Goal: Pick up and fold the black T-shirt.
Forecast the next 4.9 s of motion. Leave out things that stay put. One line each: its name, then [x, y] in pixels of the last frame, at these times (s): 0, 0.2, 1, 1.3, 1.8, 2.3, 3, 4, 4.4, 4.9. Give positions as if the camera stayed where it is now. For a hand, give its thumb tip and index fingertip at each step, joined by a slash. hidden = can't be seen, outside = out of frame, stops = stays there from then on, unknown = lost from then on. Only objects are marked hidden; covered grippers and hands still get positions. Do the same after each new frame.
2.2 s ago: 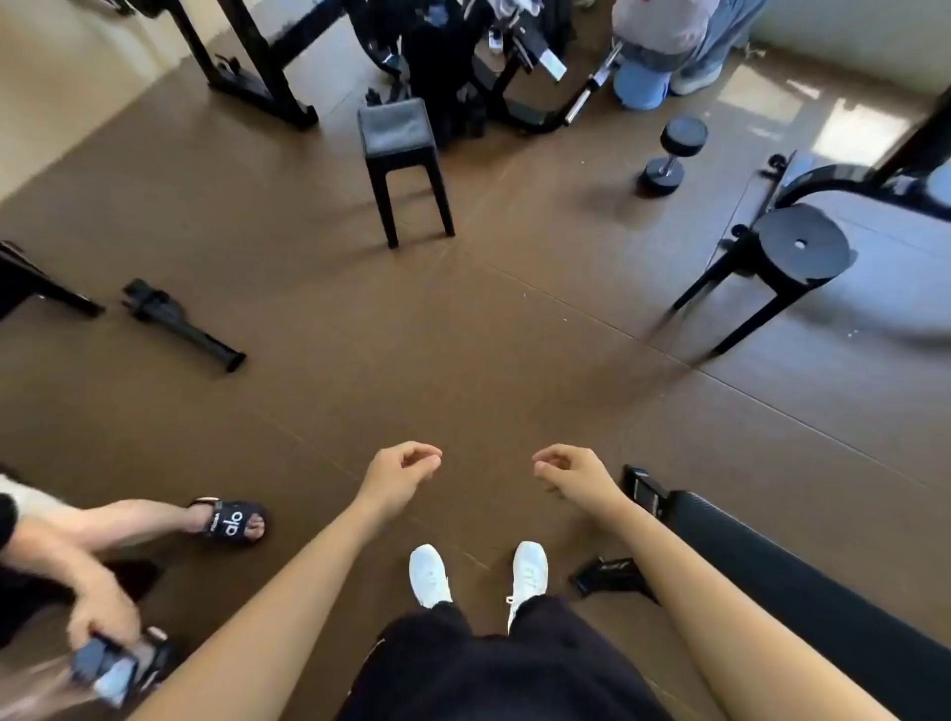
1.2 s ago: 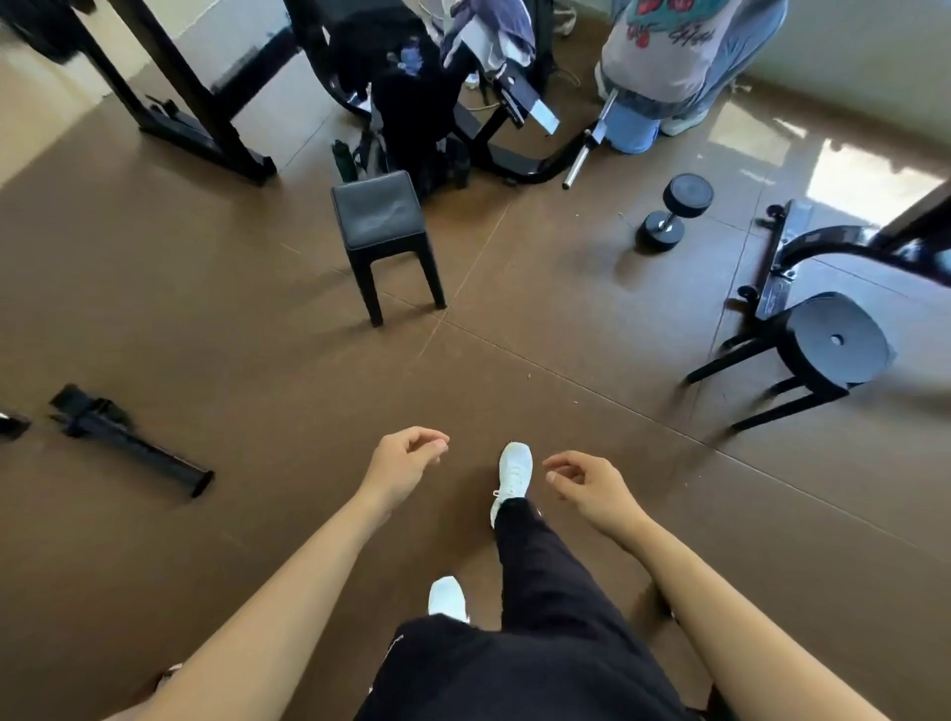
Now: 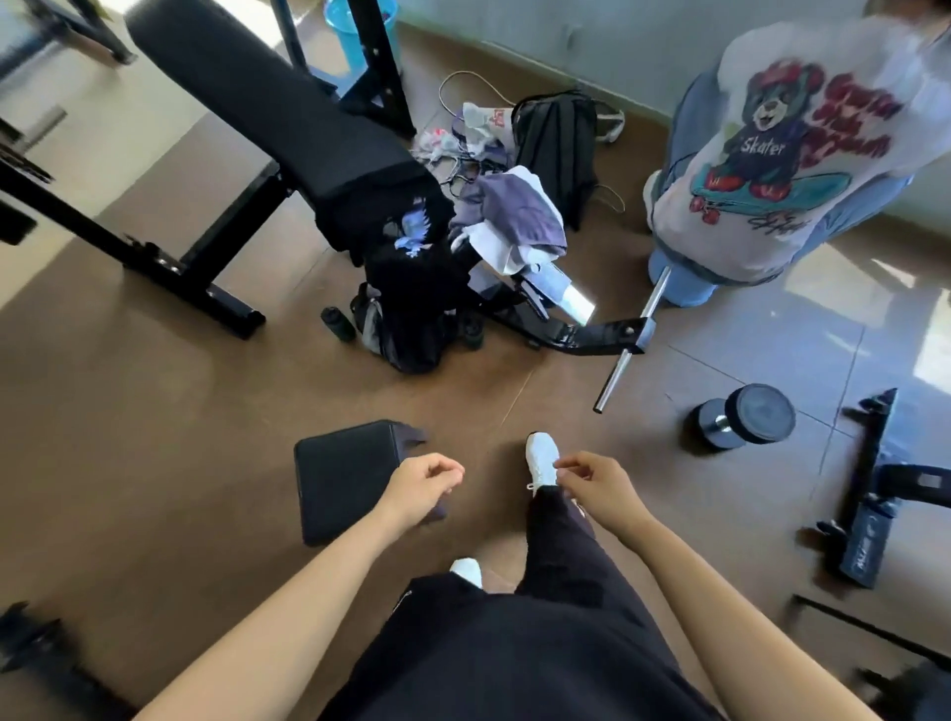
black T-shirt with blue eagle print: [398, 230] [398, 230] [398, 230] [396, 231] [401, 238] [371, 197] [297, 175] [277, 186] [272, 220] [325, 278]
left hand: [455, 477]/[463, 480] [450, 400]/[459, 403] [355, 207]/[360, 204] [346, 203]/[326, 197] [320, 195]/[321, 197] [284, 147]/[293, 159] [167, 139]/[178, 148] [145, 138]/[154, 162] [125, 127]/[125, 153] [218, 224]/[209, 228]
right hand: [564, 480]/[555, 478] [555, 394]/[549, 394] [410, 168]/[408, 168] [399, 180]/[400, 166] [409, 166]/[408, 166] [382, 124]/[387, 118] [336, 71]/[357, 74] [311, 112]/[330, 149] [309, 142]/[318, 147] [400, 221]/[404, 227]

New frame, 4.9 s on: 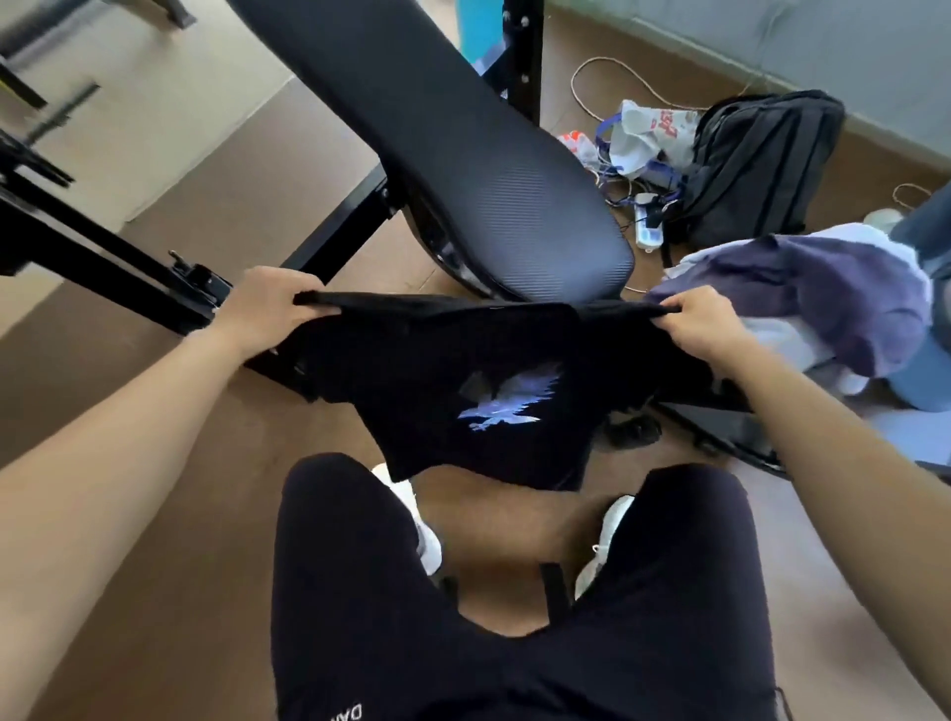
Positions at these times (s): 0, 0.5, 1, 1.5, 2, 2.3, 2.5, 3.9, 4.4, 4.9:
black T-shirt with blue eagle print: [483, 384] [539, 456] [507, 463] [516, 445] [512, 423] [528, 423] [527, 379] [552, 474] [557, 457] [558, 446]
left hand: [340, 309]/[321, 313] [324, 366]/[337, 361] [315, 339]/[332, 348] [375, 339]/[372, 333] [357, 289]/[344, 277] [373, 312]/[379, 302] [380, 274]/[380, 271] [538, 362]/[577, 330] [499, 470]/[477, 386] [519, 372]/[532, 361]
right hand: [660, 322]/[659, 330] [711, 383]/[709, 390] [686, 366]/[653, 349] [686, 357]/[658, 347] [688, 329]/[688, 317] [696, 325]/[692, 318] [687, 298]/[698, 309] [540, 411]/[538, 390] [581, 390]/[571, 381] [619, 380]/[608, 377]

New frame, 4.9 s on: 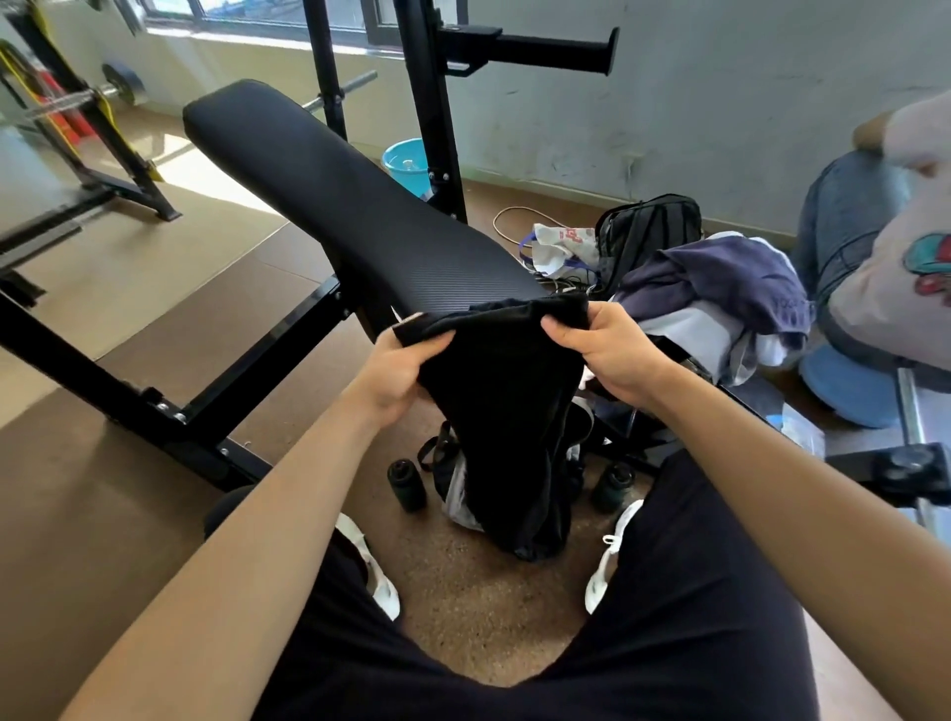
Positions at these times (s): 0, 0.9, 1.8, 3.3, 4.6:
black T-shirt with blue eagle print: [502, 401] [485, 327] [493, 347] [434, 347] [470, 466]
left hand: [452, 334]/[462, 323] [420, 205]/[409, 194] [431, 358]/[437, 370] [382, 269]/[395, 243] [348, 371]/[363, 366]
right hand: [544, 325]/[533, 324] [516, 250]/[502, 243] [622, 255]/[618, 255] [491, 402]/[503, 369] [561, 425]/[468, 438]

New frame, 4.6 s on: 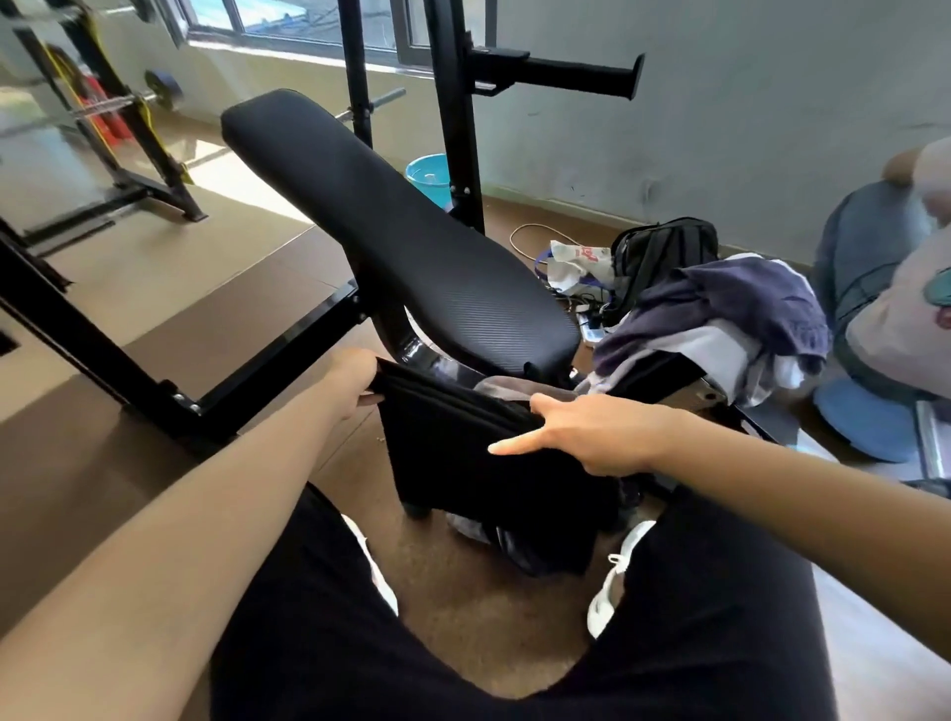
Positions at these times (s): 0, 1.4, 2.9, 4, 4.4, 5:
black T-shirt with blue eagle print: [483, 468] [527, 427] [509, 450] [531, 446] [529, 435] [513, 496]
left hand: [366, 369]/[382, 364] [531, 479]/[546, 459] [478, 445]/[473, 434] [458, 418]/[473, 411] [542, 472]/[530, 444] [506, 522]/[514, 487]
right hand: [577, 431]/[484, 439] [539, 438]/[547, 367] [575, 479]/[549, 401] [545, 464]/[546, 424] [535, 479]/[539, 428] [528, 527]/[503, 469]

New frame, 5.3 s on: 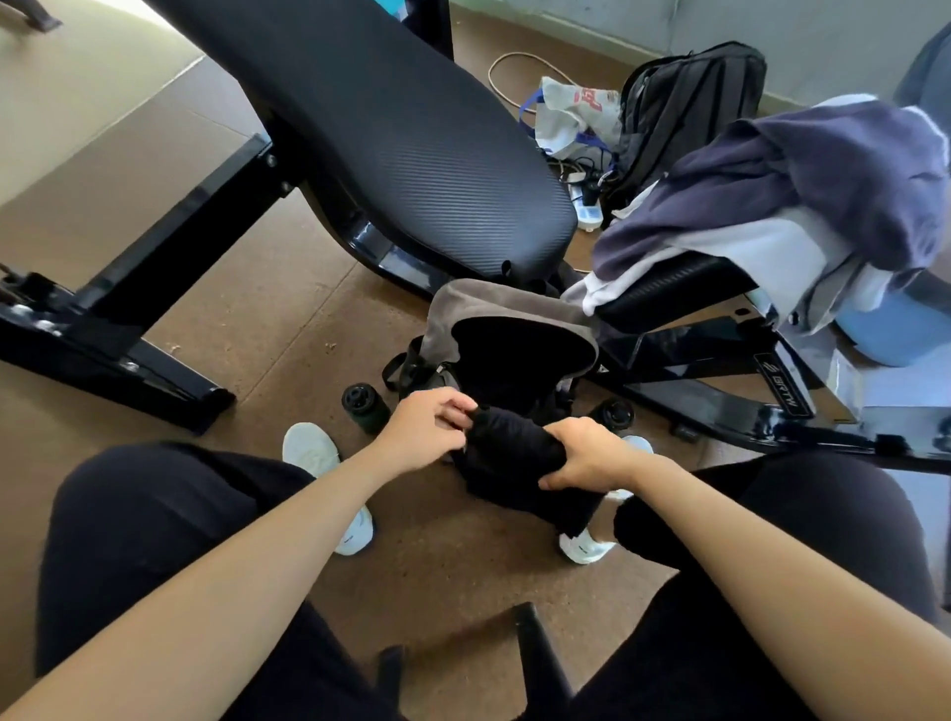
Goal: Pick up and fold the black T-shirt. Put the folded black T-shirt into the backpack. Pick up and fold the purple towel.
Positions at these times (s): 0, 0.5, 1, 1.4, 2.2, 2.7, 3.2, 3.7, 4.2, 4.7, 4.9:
black T-shirt with blue eagle print: [513, 446] [538, 400] [502, 385] [474, 413] hidden hidden hidden hidden hidden hidden hidden
gray and black backpack: [502, 387] [494, 361] [492, 361] [484, 374] [496, 402] [509, 414] stops
purple towel: [795, 178] [795, 178] [795, 178] [795, 178] [795, 178] [795, 178] [789, 201] [779, 158] [538, 275] [444, 465] [462, 468]
left hand: [461, 441]/[474, 414] [496, 427]/[443, 438] [476, 419]/[455, 393] [462, 442]/[460, 411] [455, 463]/[451, 454] [532, 328]/[528, 314] [717, 188]/[679, 172] [704, 57]/[700, 53] [531, 179]/[534, 174] [486, 416]/[492, 417] [476, 418]/[466, 425]
right hand: [540, 485]/[541, 459] [556, 412]/[559, 391] [526, 387]/[529, 366] [490, 410]/[481, 404] [499, 416]/[491, 389] [680, 275]/[676, 278] [765, 248]/[805, 226] [761, 260]/[807, 217] [731, 297]/[768, 258] [493, 434]/[493, 404] [527, 448]/[515, 444]

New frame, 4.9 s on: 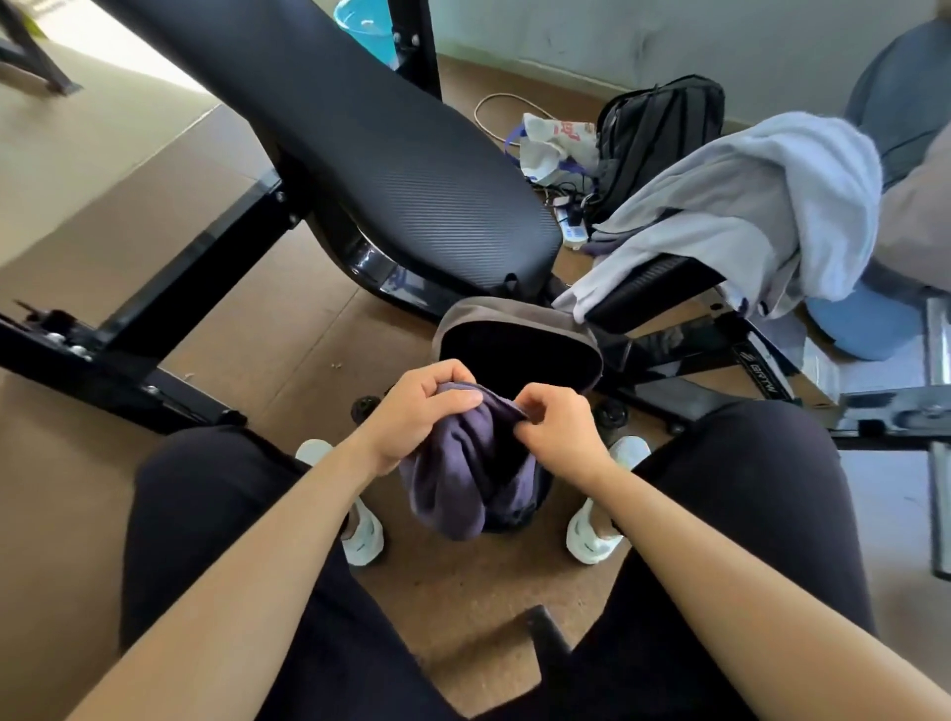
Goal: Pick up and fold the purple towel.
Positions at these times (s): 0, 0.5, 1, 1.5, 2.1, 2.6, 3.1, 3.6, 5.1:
purple towel: [468, 461] [486, 401] [497, 362] [478, 401] [481, 467] [502, 436] [505, 441] [500, 434] [554, 402]
left hand: [479, 397]/[470, 403] [429, 395]/[409, 403] [349, 365]/[335, 380] [352, 340]/[384, 356] [487, 413]/[503, 413] [492, 425]/[494, 405] [498, 408]/[498, 389] [493, 407]/[492, 398] [452, 423]/[453, 424]
right hand: [527, 430]/[516, 426] [587, 352]/[574, 347] [643, 319]/[635, 328] [598, 350]/[588, 359] [485, 444]/[482, 360] [525, 387]/[525, 382] [532, 384]/[530, 379] [544, 396]/[537, 397] [622, 330]/[616, 326]

